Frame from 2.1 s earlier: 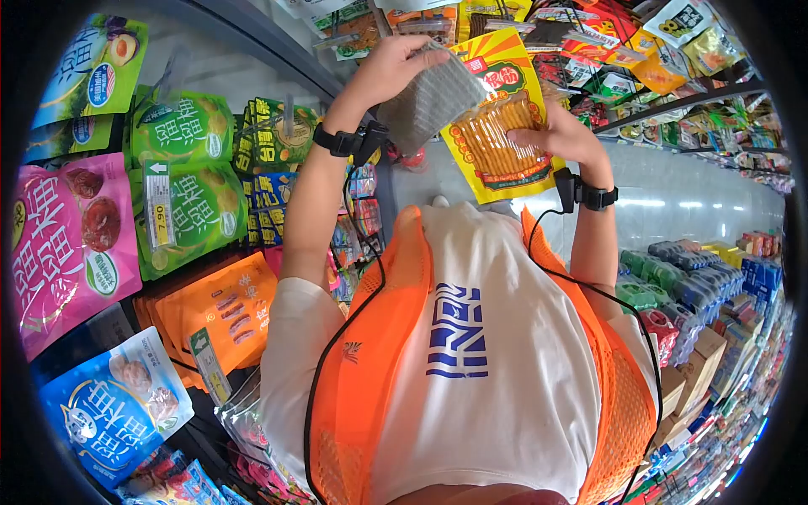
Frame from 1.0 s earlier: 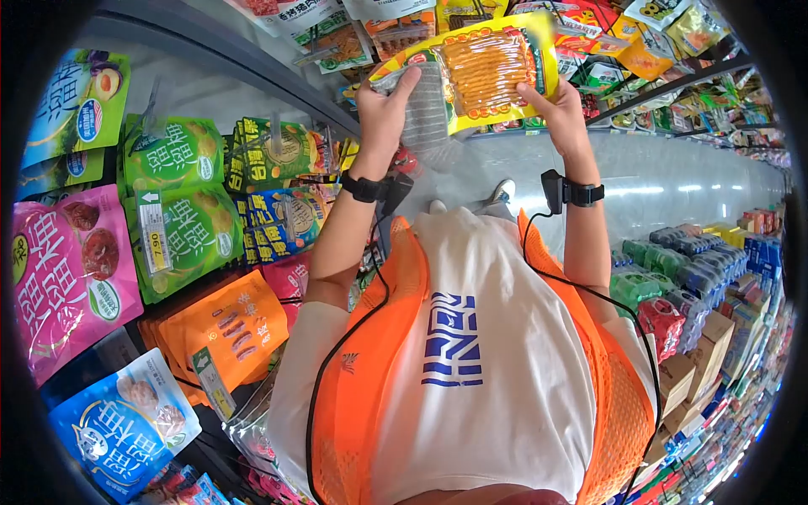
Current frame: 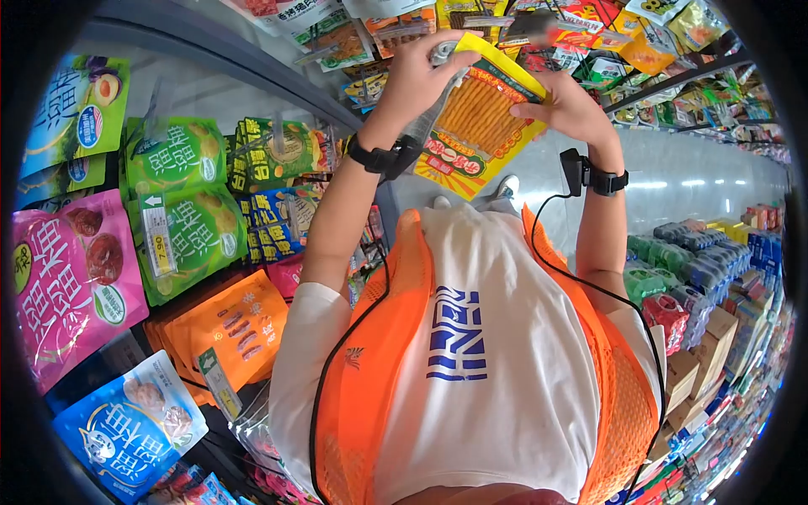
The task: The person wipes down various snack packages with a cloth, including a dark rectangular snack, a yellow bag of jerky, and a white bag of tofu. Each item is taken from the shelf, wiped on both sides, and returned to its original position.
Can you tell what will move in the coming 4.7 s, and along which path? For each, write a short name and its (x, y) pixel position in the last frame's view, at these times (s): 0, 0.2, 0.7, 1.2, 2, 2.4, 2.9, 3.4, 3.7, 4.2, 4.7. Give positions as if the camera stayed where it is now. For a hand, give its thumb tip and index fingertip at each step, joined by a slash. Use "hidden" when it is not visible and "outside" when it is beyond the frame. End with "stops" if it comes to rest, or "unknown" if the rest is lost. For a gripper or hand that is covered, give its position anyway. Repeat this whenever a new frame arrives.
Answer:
gray striped cloth: (429, 101) (427, 129) (427, 69) (421, 92) (427, 136) (460, 105) (457, 131) (433, 118) (458, 123) (430, 123) (409, 89)
yellow packet of snack sticks: (480, 117) (493, 121) (463, 136) (490, 112) (505, 133) (504, 134) (505, 147) (475, 71) (498, 58) (480, 100) (502, 135)
left hand: (468, 56)/(467, 39) (458, 85)/(466, 70) (453, 78)/(454, 58) (437, 61)/(433, 46) (464, 105)/(468, 91) (471, 87)/(483, 65) (476, 113)/(462, 102) (401, 74)/(408, 72) (426, 76)/(429, 70) (439, 64)/(438, 51) (394, 52)/(400, 52)
right hand: (516, 110)/(512, 98) (527, 113)/(523, 102) (502, 128)/(498, 116) (505, 97)/(502, 83) (506, 117)/(509, 100) (501, 114)/(503, 96) (489, 127)/(489, 105) (530, 95)/(526, 85) (493, 89)/(499, 69) (483, 123)/(481, 86) (515, 151)/(512, 134)

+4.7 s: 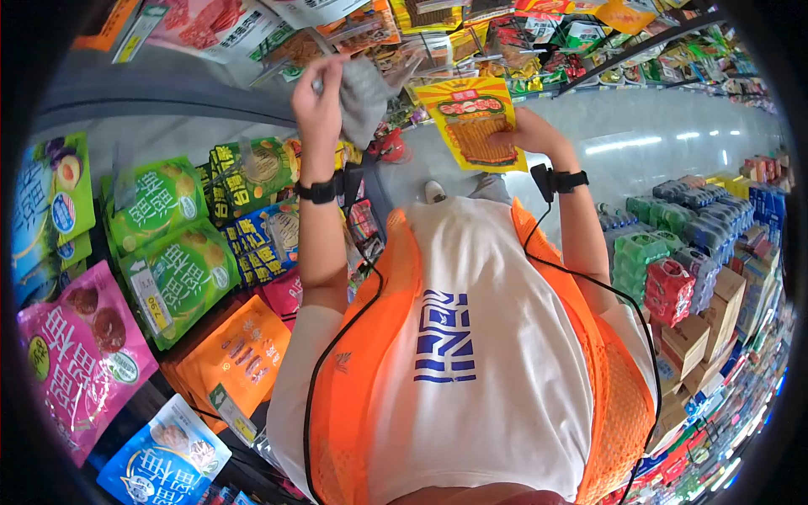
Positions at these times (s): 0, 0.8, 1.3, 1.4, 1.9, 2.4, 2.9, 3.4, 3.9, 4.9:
gray striped cloth: (361, 98) (444, 179) (465, 175) (465, 177) (466, 178) (463, 180) (455, 167) (427, 63) (423, 67) (457, 66)
yellow packet of snack sticks: (475, 124) (488, 96) (477, 92) (483, 79) (479, 86) (481, 79) (481, 79) (479, 77) (481, 78) (484, 63)
left hand: (338, 63)/(346, 60) (438, 158)/(438, 159) (457, 155)/(456, 157) (457, 157)/(456, 160) (457, 161)/(456, 161) (456, 163)/(455, 165) (453, 146)/(450, 148) (467, 49)/(463, 43) (471, 53)/(468, 52) (471, 50)/(468, 49)
right hand: (491, 139)/(485, 120) (496, 102)/(498, 99) (490, 92)/(492, 88) (490, 80)/(491, 78) (490, 87)/(489, 87) (488, 78)/(487, 77) (488, 74)/(486, 77) (486, 69)/(486, 73) (488, 71)/(488, 76) (488, 59)/(487, 58)

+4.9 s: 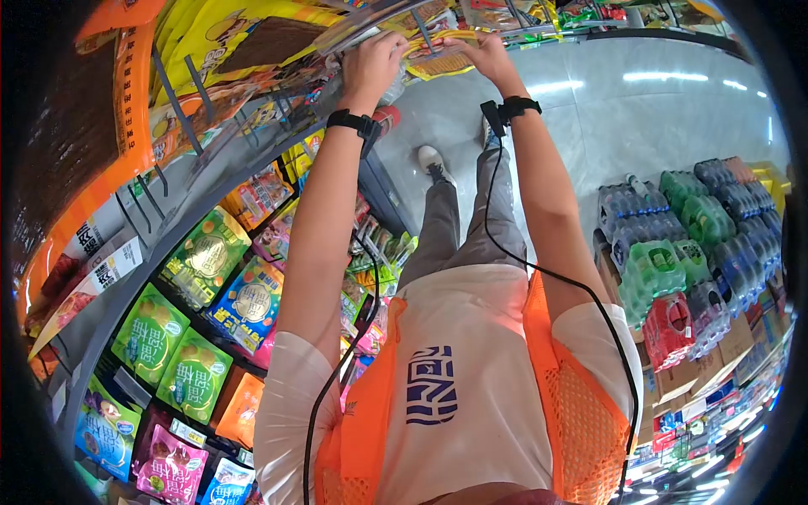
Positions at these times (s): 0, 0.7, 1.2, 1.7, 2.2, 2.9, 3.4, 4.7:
gray striped cloth: (385, 82) (391, 66) (397, 103) (401, 144) (378, 170) (423, 189) (391, 180) (477, 467)
clear packet of brown snacks: hidden hidden (501, 23) (501, 23) (500, 19) (513, 70) (557, 134) (598, 445)
left hand: (406, 46)/(402, 43) (390, 20)/(378, 19) (390, 92)/(387, 78) (371, 160)/(374, 144) (367, 188)/(358, 182) (396, 211)/(390, 201) (367, 192)/(370, 181) (492, 469)/outside
right hand: (449, 42)/(450, 36) (436, 9)/outside (512, 36)/(529, 24) (516, 26)/(536, 18) (513, 33)/(516, 23) (533, 69)/(525, 64) (596, 143)/(583, 133) (587, 455)/(575, 421)

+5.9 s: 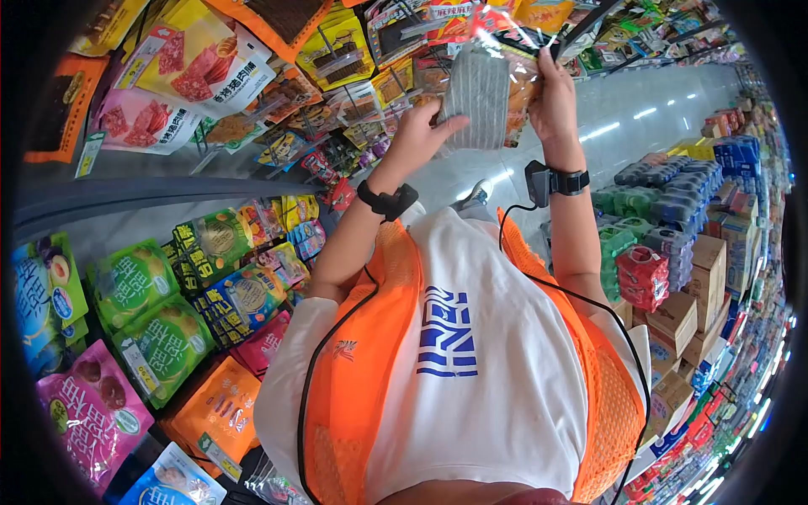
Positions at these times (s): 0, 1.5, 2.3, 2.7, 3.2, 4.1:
gray striped cloth: (477, 98) (420, 98) (396, 81) (456, 80) (427, 103) (383, 70)
clear packet of brown snacks: (508, 69) (478, 90) (464, 84) (465, 106) (484, 93) (486, 62)
left hand: (467, 124)/(458, 113) (432, 49)/(423, 35) (409, 40)/(401, 26) (498, 63)/(503, 39) (460, 85)/(446, 64) (483, 35)/outside
right hand: (546, 50)/(527, 47) (507, 88)/(503, 81) (481, 86)/(480, 72) (475, 99)/(478, 76) (498, 92)/(499, 72) (505, 55)/(495, 45)

